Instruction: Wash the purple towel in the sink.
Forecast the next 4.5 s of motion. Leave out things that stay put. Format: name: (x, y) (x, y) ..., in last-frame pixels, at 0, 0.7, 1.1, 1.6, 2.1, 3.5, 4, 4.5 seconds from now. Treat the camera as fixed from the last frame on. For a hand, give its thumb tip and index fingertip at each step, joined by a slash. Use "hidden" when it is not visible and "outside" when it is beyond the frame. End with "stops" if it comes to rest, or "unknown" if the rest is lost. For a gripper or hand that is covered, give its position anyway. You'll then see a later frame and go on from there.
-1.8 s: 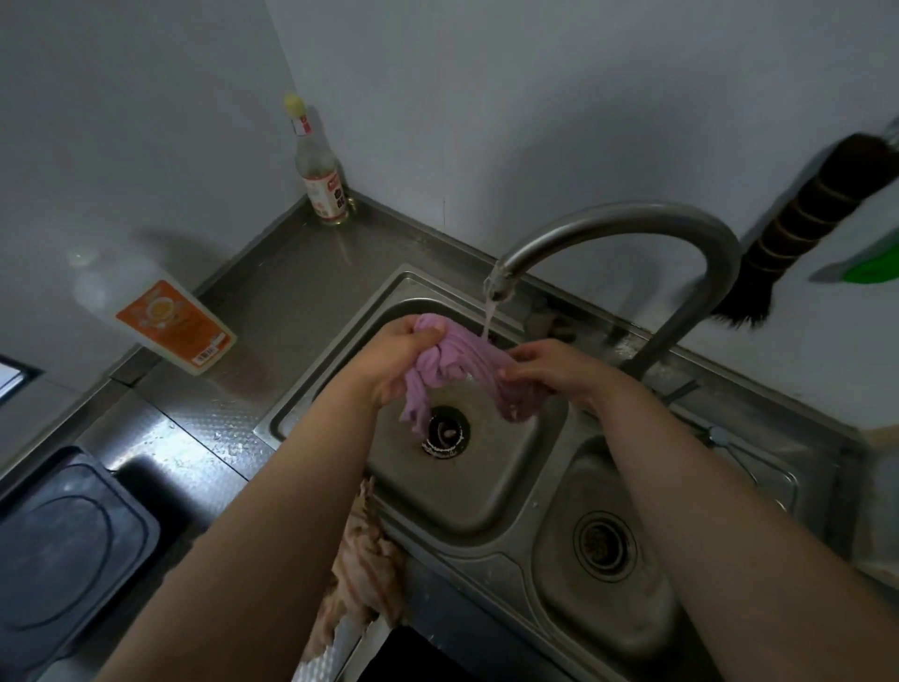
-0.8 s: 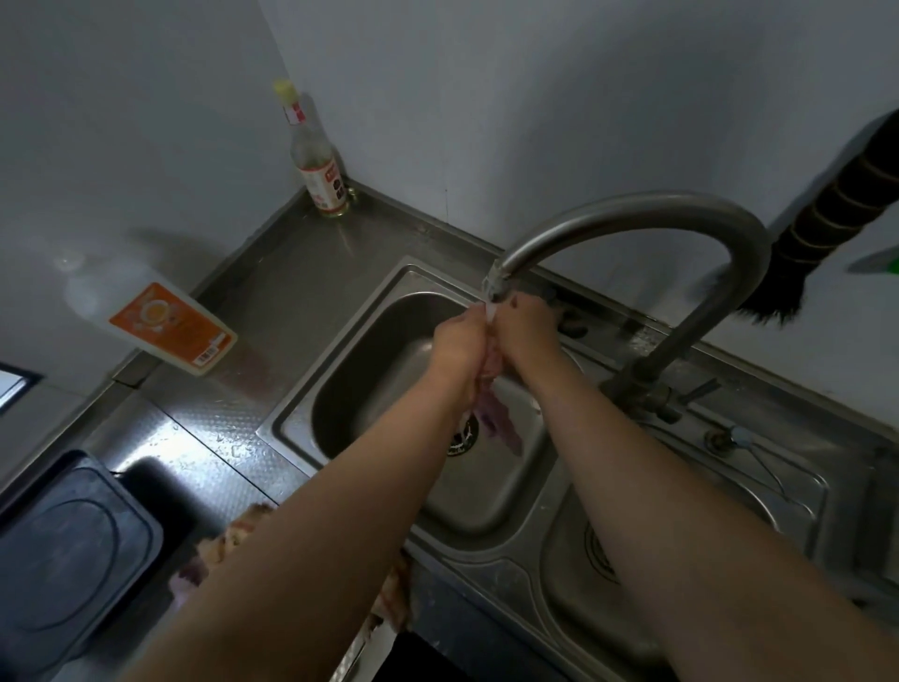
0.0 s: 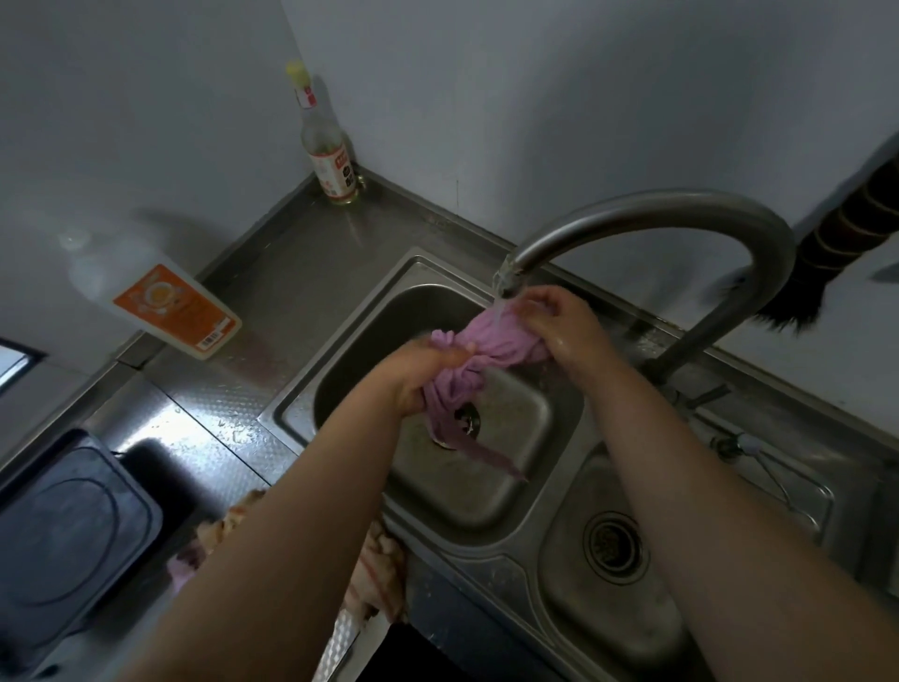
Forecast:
purple towel: (478, 359) (457, 362) (482, 356) (479, 380) (494, 375) (470, 393) (467, 411) (467, 356)
left hand: (479, 347)/(477, 350) (470, 328)/(473, 326) (464, 344)/(451, 349) (475, 312)/(494, 335) (490, 300)/(519, 329) (466, 337)/(482, 347) (480, 340)/(490, 348) (452, 338)/(468, 347)
right hand: (513, 300)/(514, 304) (519, 345)/(506, 351) (537, 300)/(526, 316) (471, 288)/(474, 331) (488, 290)/(491, 332) (455, 322)/(465, 355) (471, 309)/(468, 339) (496, 293)/(490, 309)

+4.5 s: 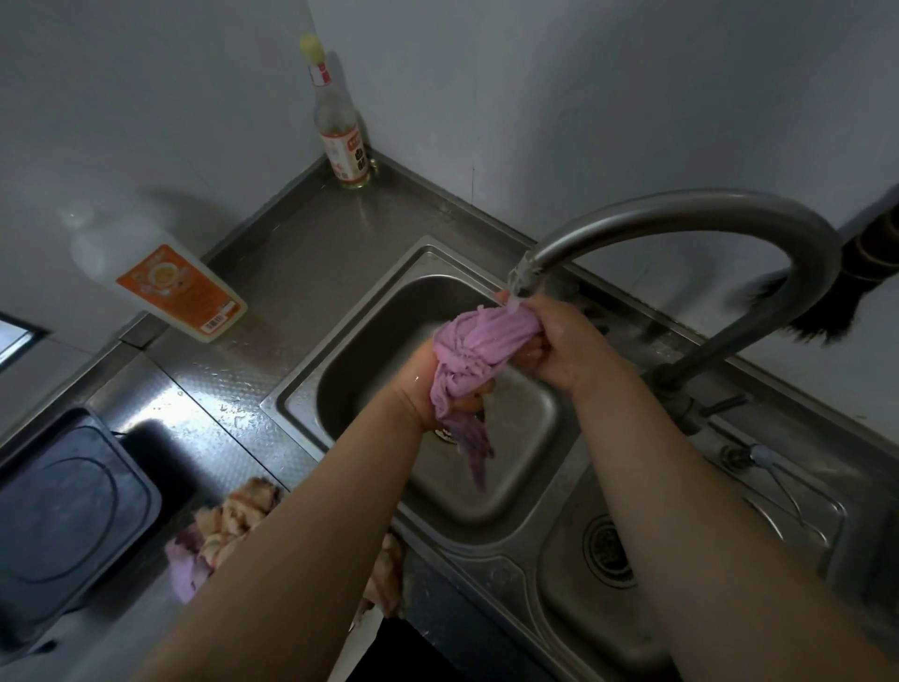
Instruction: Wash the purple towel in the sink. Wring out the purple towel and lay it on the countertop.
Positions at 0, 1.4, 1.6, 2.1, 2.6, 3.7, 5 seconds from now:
purple towel: (475, 354) (495, 380) (507, 383) (531, 389) (492, 373) (496, 373) (524, 367)
left hand: (460, 334)/(477, 346) (495, 307)/(510, 320) (499, 385)/(502, 345) (548, 390)/(560, 374) (436, 309)/(458, 252) (502, 294)/(529, 326) (515, 333)/(514, 350)
right hand: (508, 291)/(502, 307) (473, 369)/(466, 334) (510, 375)/(502, 330) (476, 427)/(478, 419) (501, 425)/(486, 414) (487, 271)/(473, 306) (565, 322)/(552, 354)

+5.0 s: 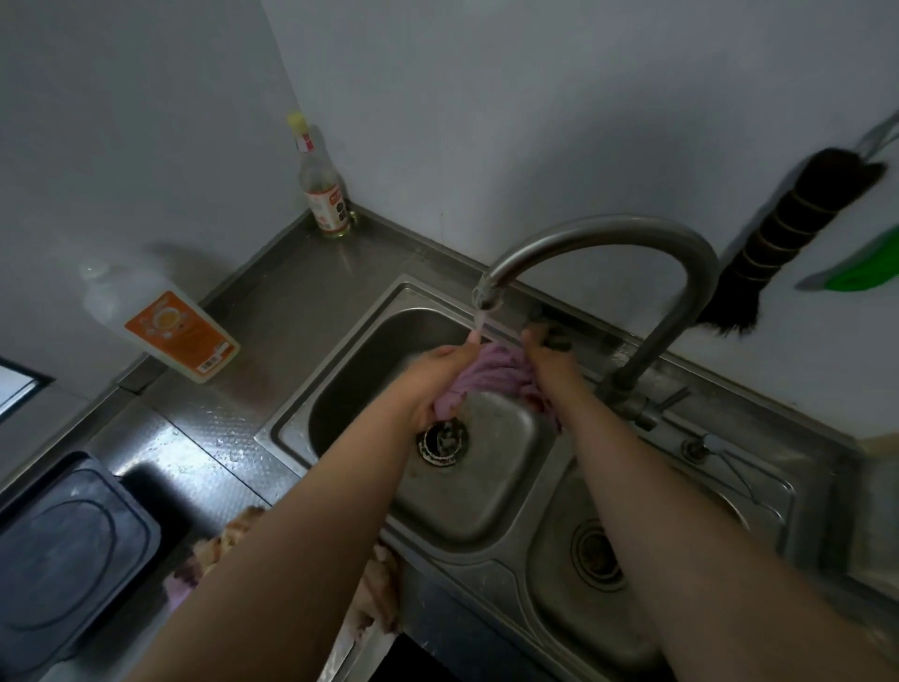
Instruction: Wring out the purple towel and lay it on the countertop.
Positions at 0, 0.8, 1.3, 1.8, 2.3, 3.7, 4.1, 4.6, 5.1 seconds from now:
purple towel: (494, 374) (552, 446) (484, 435) (432, 405) (443, 412) (464, 401) (450, 407) (458, 403) (450, 469)
left hand: (483, 343)/(485, 361) (501, 468)/(506, 399) (467, 461)/(460, 483) (462, 417)/(478, 419) (433, 453)/(433, 404) (455, 393)/(470, 338) (465, 389)/(486, 365) (469, 469)/(441, 465) (477, 521)/(454, 513)
right hand: (526, 333)/(518, 362) (578, 428)/(579, 424) (524, 415)/(534, 417) (462, 466)/(448, 423) (462, 420)/(451, 348) (447, 426)/(463, 422) (428, 437)/(452, 428) (465, 432)/(447, 362) (477, 462)/(451, 426)

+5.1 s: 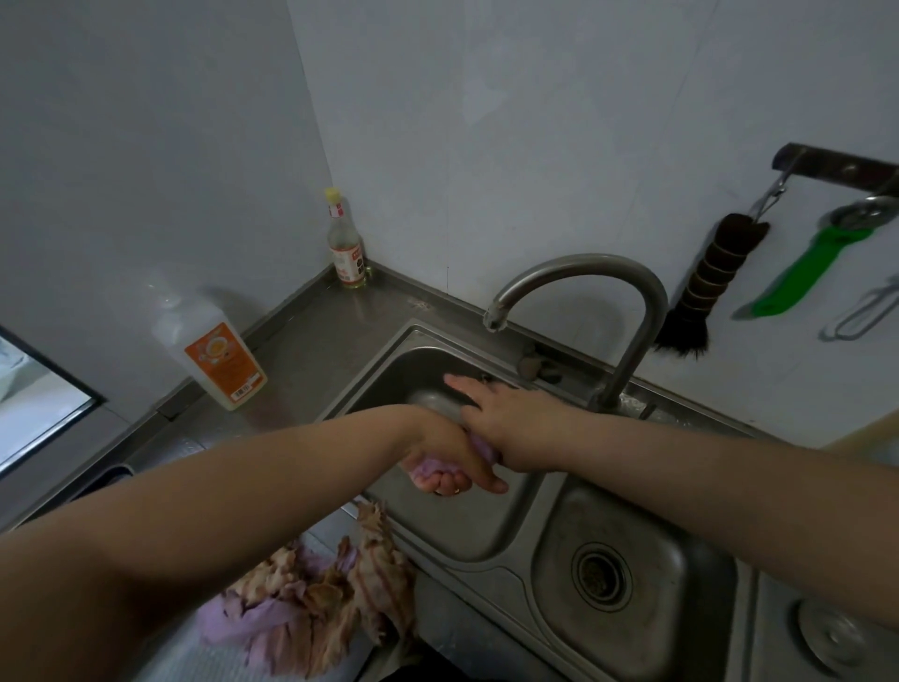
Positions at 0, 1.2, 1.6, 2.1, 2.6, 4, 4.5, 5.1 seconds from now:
purple towel: (471, 451) (490, 401) (483, 396) (447, 442) (238, 491) outside outside outside
left hand: (494, 493)/(477, 480) (507, 389)/(511, 365) (475, 401)/(466, 366) (430, 404)/(427, 394) (179, 422)/(194, 405) outside outside outside
right hand: (491, 448)/(470, 420) (465, 417)/(490, 418) (500, 378)/(492, 379) (439, 385)/(439, 388) (283, 450)/(292, 454) (52, 548)/(87, 533) outside/(74, 527) (51, 639)/(80, 608)

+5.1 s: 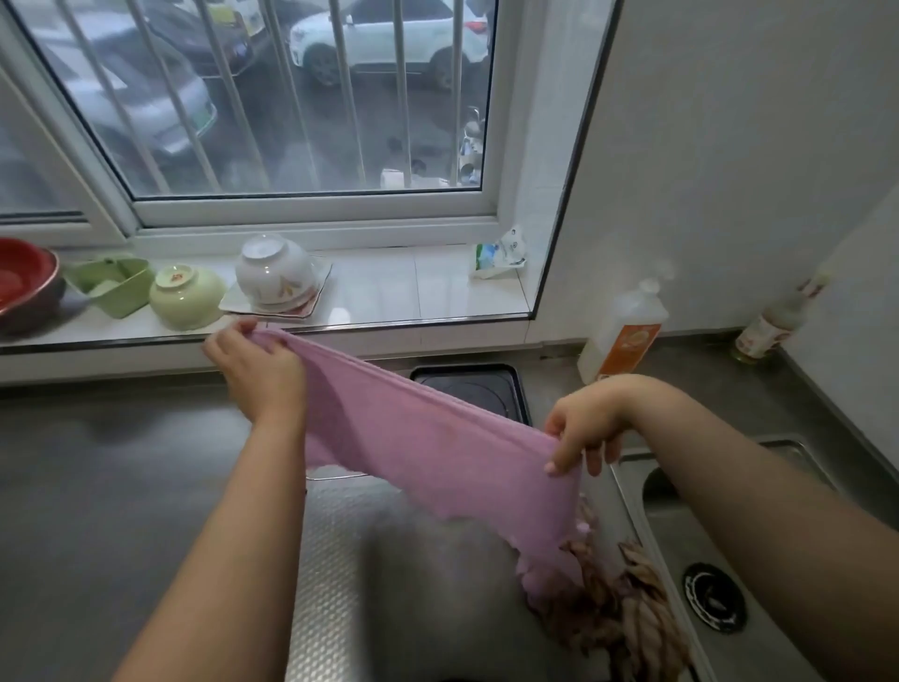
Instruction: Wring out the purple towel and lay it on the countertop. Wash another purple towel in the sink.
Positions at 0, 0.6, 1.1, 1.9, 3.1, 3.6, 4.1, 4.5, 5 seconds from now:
purple towel: (428, 443) (418, 451) (424, 363) (426, 427) (402, 408) stops
stained purple towel: (545, 584) (545, 584) (545, 584) (545, 584) (556, 536) (764, 519) outside (881, 621) (896, 591)
left hand: (259, 339)/(249, 323) (224, 362)/(221, 352) (237, 318)/(245, 313) (274, 480)/(271, 482) (545, 490)/(546, 553) (748, 421)/(751, 433) outside outside outside
right hand: (544, 466)/(556, 461) (520, 443)/(551, 441) (536, 280)/(547, 305) (560, 463)/(549, 444) (599, 519)/(590, 505) outside outside outside outside

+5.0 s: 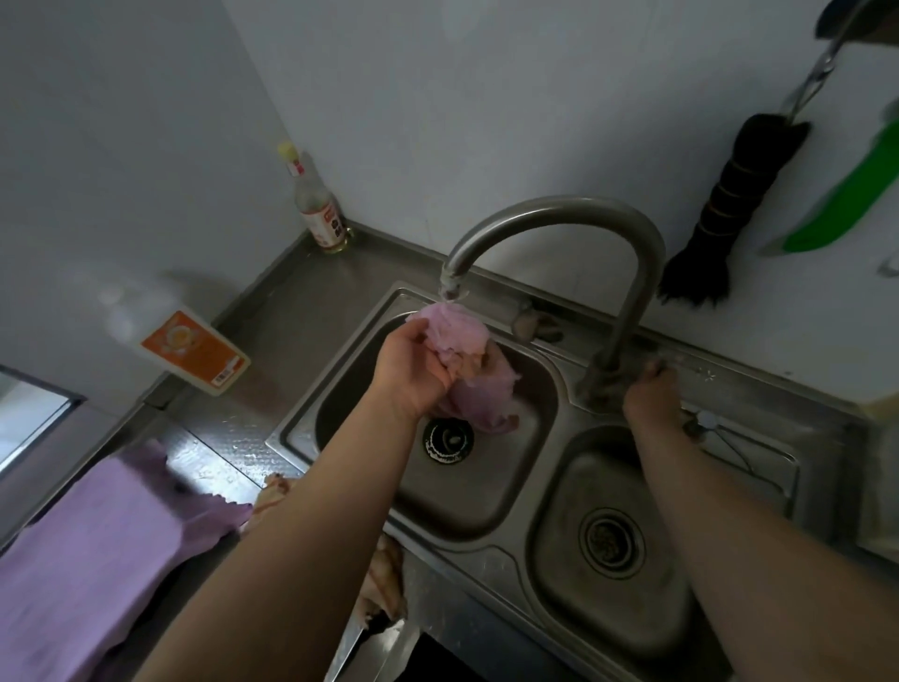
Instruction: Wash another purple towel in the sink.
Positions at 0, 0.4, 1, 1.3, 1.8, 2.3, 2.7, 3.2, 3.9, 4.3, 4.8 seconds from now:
stained purple towel: (468, 363) (467, 354) (455, 363) (445, 366) (455, 365) (462, 384) (447, 392) (449, 372) (465, 382) (453, 366) (465, 384)
left hand: (430, 324)/(460, 319) (441, 311)/(468, 307) (435, 315)/(458, 314) (439, 319)/(455, 324) (429, 302)/(438, 310) (455, 317)/(470, 327) (449, 314)/(465, 334) (403, 316)/(425, 328) (453, 311)/(476, 329) (423, 310)/(442, 318) (458, 321)/(473, 336)
right hand: (654, 365)/(651, 375) (654, 366)/(662, 378) (472, 319)/(470, 321) (465, 310)/(461, 324) (466, 288)/(464, 314) (466, 295)/(451, 317) (445, 297)/(441, 325) (464, 307)/(450, 318) (465, 296)/(454, 322) (460, 306)/(453, 349) (461, 299)/(455, 319)

